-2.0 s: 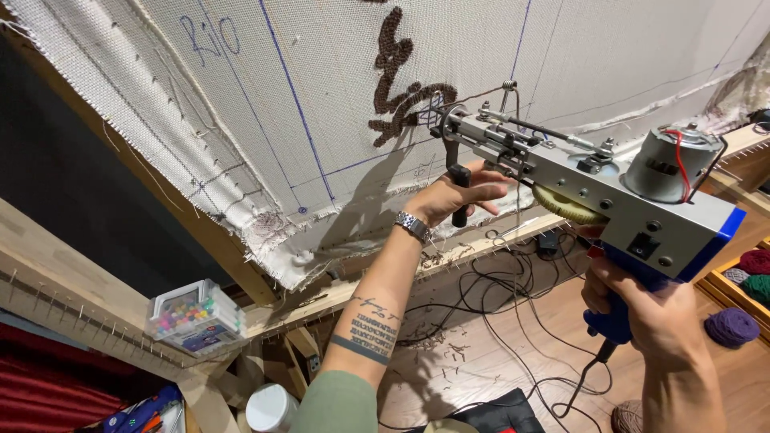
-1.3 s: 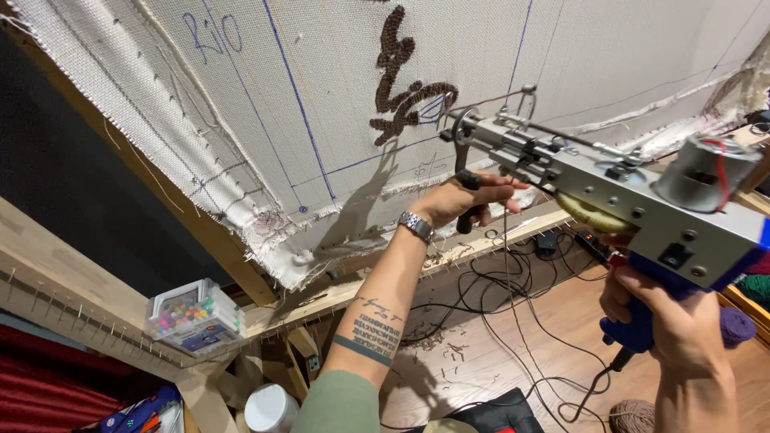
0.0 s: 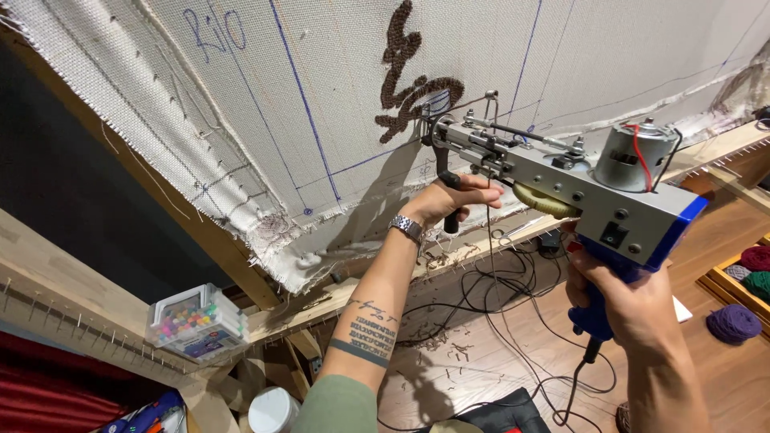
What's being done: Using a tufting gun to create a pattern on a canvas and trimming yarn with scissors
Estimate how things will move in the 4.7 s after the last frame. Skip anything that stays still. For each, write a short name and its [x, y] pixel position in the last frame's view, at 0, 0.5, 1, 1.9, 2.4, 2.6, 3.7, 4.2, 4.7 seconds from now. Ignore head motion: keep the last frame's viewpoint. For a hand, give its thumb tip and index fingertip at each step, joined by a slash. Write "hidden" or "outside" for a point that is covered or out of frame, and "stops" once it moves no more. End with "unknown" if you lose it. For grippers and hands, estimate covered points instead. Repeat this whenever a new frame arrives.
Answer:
silver and blue tufting gun: [575, 196] [559, 198] [525, 189] [544, 176] [628, 197] [659, 191] [673, 194] [627, 202] [599, 198]
left hand: [496, 196]/[502, 195] [485, 180]/[486, 191] [466, 168]/[462, 168] [469, 165]/[476, 160] [509, 170]/[521, 176] [534, 168]/[545, 173] [550, 176]/[532, 200] [516, 177]/[514, 192] [490, 178]/[499, 185]
right hand: [577, 254]/[573, 233] [561, 259]/[562, 246] [526, 243]/[527, 233] [537, 234]/[534, 215] [620, 260]/[621, 256] [656, 254]/[645, 241] [680, 247]/[675, 241] [636, 251]/[620, 237] [595, 253]/[577, 236]

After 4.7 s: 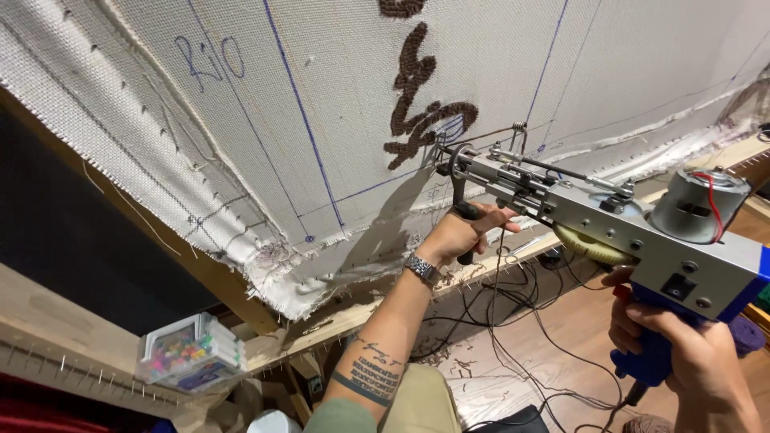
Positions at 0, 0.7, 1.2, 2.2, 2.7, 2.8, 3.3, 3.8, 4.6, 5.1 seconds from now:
silver and blue tufting gun: [629, 241] [621, 259] [607, 255] [546, 230] [551, 215] [552, 214] [565, 214] [632, 266] [666, 286] [658, 308]
left hand: [505, 211]/[514, 217] [500, 221]/[509, 230] [494, 218]/[504, 224] [466, 200]/[473, 206] [466, 188]/[480, 193] [466, 186]/[477, 187] [473, 185]/[479, 194] [502, 237]/[517, 231] [420, 155]/[447, 153] [465, 209]/[472, 193]
right hand: [630, 305]/[606, 282] [613, 331]/[592, 300] [599, 327]/[579, 294] [529, 285]/[519, 273] [534, 270]/[528, 264] [536, 270]/[529, 261] [551, 280]/[540, 266] [620, 336]/[596, 291] [647, 361]/[622, 311] [648, 379]/[620, 332]

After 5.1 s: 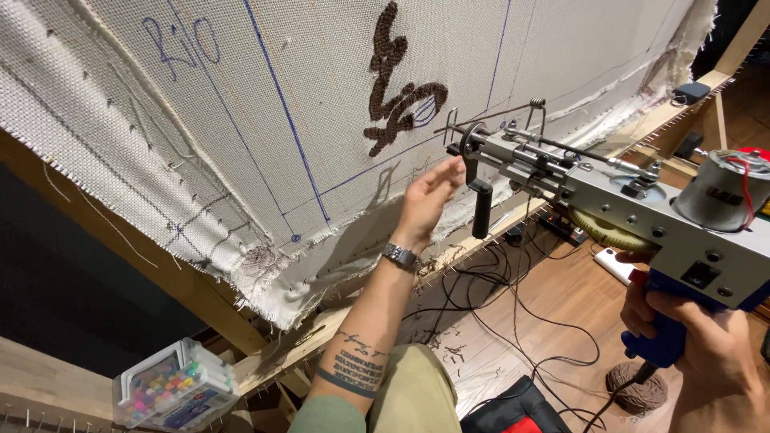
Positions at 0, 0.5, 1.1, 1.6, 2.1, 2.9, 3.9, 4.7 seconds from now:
silver and blue tufting gun: [650, 229] [613, 214] [601, 205] [576, 198] [545, 181] [544, 181] [566, 175] [649, 211]
left hand: [455, 178]/[458, 163] [503, 201]/[509, 205] [496, 208]/[498, 212] [487, 199]/[489, 195] [465, 178]/[461, 174] [457, 174]/[448, 169] [468, 166]/[471, 163] [518, 189]/[522, 199]
right hand: [655, 291]/[619, 259] [625, 283]/[609, 263] [611, 269]/[586, 237] [584, 259]/[562, 230] [547, 233]/[538, 222] [548, 223]/[532, 214] [566, 225]/[558, 220] [651, 274]/[628, 256]

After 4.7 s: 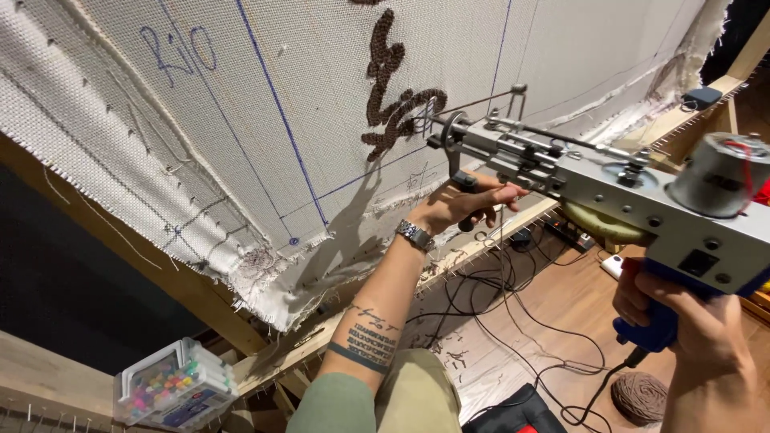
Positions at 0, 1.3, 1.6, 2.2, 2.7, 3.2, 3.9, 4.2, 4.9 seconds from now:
silver and blue tufting gun: [645, 219] [644, 228] [637, 230] [605, 220] [602, 212] [599, 209] [527, 195] [518, 187] [524, 186]
left hand: [513, 195]/[519, 205] [413, 135]/[416, 131] [446, 171]/[446, 170] [496, 212]/[502, 206] [490, 210]/[495, 206] [488, 214]/[494, 208] [447, 190]/[451, 188] [446, 179]/[450, 176] [446, 180]/[450, 173]
right hand: [646, 283]/[624, 264] [648, 293]/[634, 280] [641, 295]/[628, 279] [609, 289]/[595, 266] [605, 282]/[590, 255] [600, 281]/[589, 258] [509, 253]/[517, 258] [505, 247]/[507, 255] [509, 245]/[504, 241]

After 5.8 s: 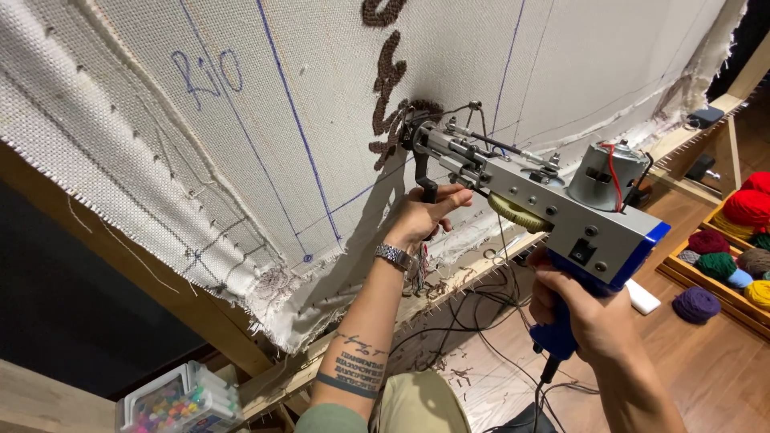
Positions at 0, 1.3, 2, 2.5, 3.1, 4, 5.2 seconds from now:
silver and blue tufting gun: [550, 210] [707, 238] [709, 243] [693, 255] [653, 244] [628, 231] [584, 214]
left hand: [467, 195]/[467, 191] [555, 208]/[567, 211] [453, 163]/[478, 155] [468, 187]/[479, 190] [530, 226]/[535, 224] [518, 218]/[522, 217] [489, 202]/[494, 196]
right hand: [540, 268]/[535, 267] [694, 313]/[657, 291] [699, 319]/[658, 277] [686, 327]/[658, 301] [659, 323]/[634, 288] [636, 307]/[605, 267] [584, 281]/[579, 274]

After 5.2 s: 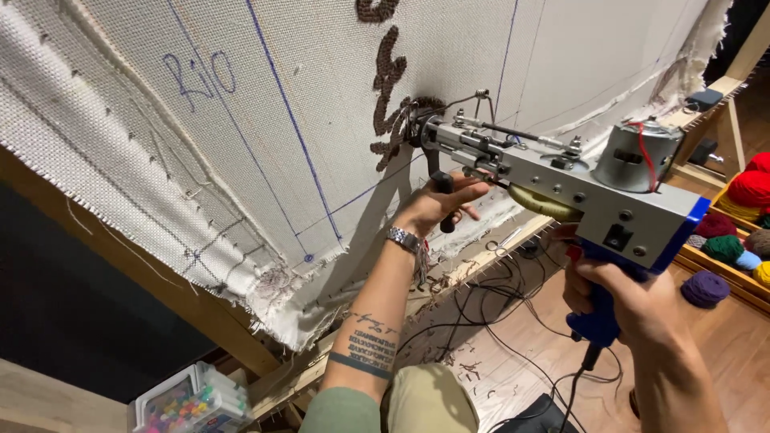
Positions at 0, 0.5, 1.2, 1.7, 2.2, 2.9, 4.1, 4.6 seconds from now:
silver and blue tufting gun: [577, 197] [679, 220] [690, 229] [658, 227] [646, 218] [603, 205] [606, 204] [667, 223]
left hand: [484, 192]/[489, 186] [530, 204]/[539, 209] [434, 148]/[444, 139] [506, 219]/[515, 195] [517, 220]/[519, 216] [504, 209]/[505, 201] [493, 203]/[507, 194] [531, 215]/[533, 197]
right hand: [579, 263]/[575, 256] [681, 302]/[652, 270] [692, 310]/[668, 296] [670, 308]/[650, 289] [659, 298]/[626, 266] [616, 279]/[595, 257] [612, 283]/[593, 263] [676, 310]/[639, 264]

